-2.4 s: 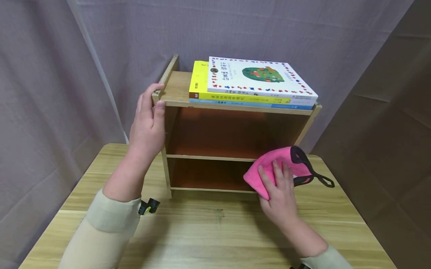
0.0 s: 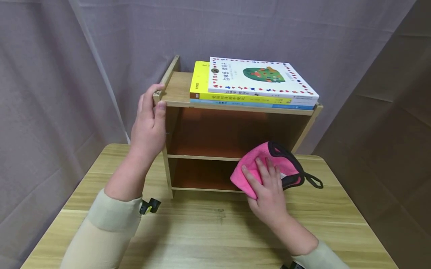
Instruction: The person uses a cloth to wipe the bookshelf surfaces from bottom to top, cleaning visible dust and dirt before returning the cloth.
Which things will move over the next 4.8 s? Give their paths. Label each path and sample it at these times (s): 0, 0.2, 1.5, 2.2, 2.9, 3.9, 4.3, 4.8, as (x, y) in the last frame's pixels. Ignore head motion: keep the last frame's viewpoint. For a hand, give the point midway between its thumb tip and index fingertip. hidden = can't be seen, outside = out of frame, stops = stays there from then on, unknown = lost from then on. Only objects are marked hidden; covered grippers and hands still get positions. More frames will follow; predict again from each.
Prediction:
pink cloth with black trim: (267, 168) (266, 168) (260, 167) (257, 166) (252, 165) (244, 164) (241, 163) (234, 162)
right hand: (252, 177) (253, 178) (246, 178) (243, 178) (239, 176) (231, 174) (227, 175) (221, 175)

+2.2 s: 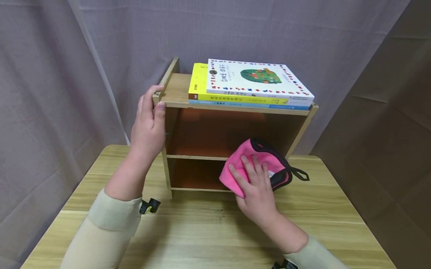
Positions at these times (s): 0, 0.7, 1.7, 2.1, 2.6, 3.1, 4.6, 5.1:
pink cloth with black trim: (255, 166) (250, 165) (242, 163) (239, 163) (232, 162) (225, 162) (206, 161) (200, 161)
right hand: (241, 178) (237, 175) (229, 173) (226, 174) (219, 175) (213, 174) (195, 174) (187, 174)

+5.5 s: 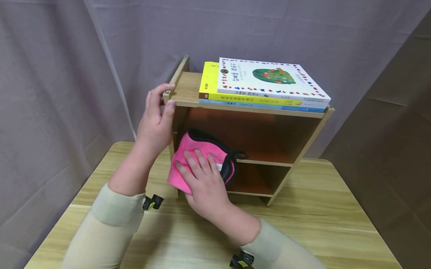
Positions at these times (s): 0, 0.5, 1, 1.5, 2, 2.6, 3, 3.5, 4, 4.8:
pink cloth with black trim: (201, 160) (195, 160) (196, 164) (195, 169) (191, 176) (191, 178) (192, 180) (193, 185) (193, 185) (195, 182)
right hand: (188, 173) (183, 174) (182, 175) (181, 180) (181, 186) (185, 187) (186, 189) (186, 196) (187, 198) (194, 193)

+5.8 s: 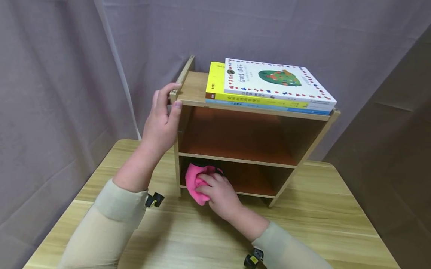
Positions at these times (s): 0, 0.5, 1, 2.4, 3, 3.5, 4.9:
pink cloth with black trim: (203, 182) (218, 184) (235, 191) (265, 195) (277, 187) (277, 171) (285, 137)
right hand: (209, 190) (222, 192) (239, 198) (269, 206) (277, 201) (276, 188) (287, 155)

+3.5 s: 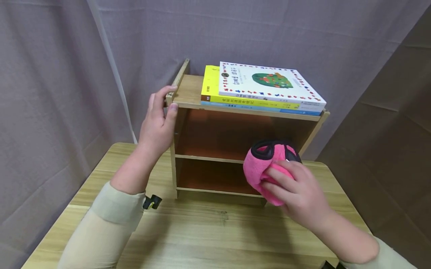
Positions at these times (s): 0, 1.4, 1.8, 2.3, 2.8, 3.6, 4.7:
pink cloth with black trim: (271, 170) (278, 137) (280, 138) (282, 138) (283, 139) (283, 139) (267, 148)
right hand: (270, 186) (280, 155) (287, 156) (287, 156) (285, 151) (280, 151) (265, 158)

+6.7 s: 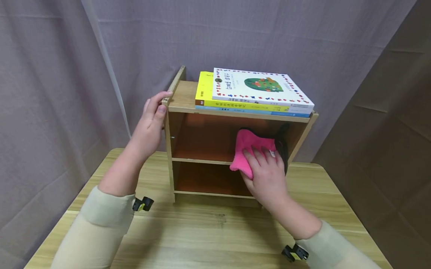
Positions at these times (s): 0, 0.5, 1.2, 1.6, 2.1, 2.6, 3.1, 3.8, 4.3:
pink cloth with black trim: (259, 152) (259, 152) (248, 152) (241, 152) (233, 152) (233, 152) (232, 152) (228, 151) (223, 151)
left hand: (176, 99) (176, 99) (176, 100) (176, 100) (176, 100) (171, 118) (183, 155) stops
right hand: (249, 159) (248, 156) (237, 158) (231, 159) (222, 159) unknown

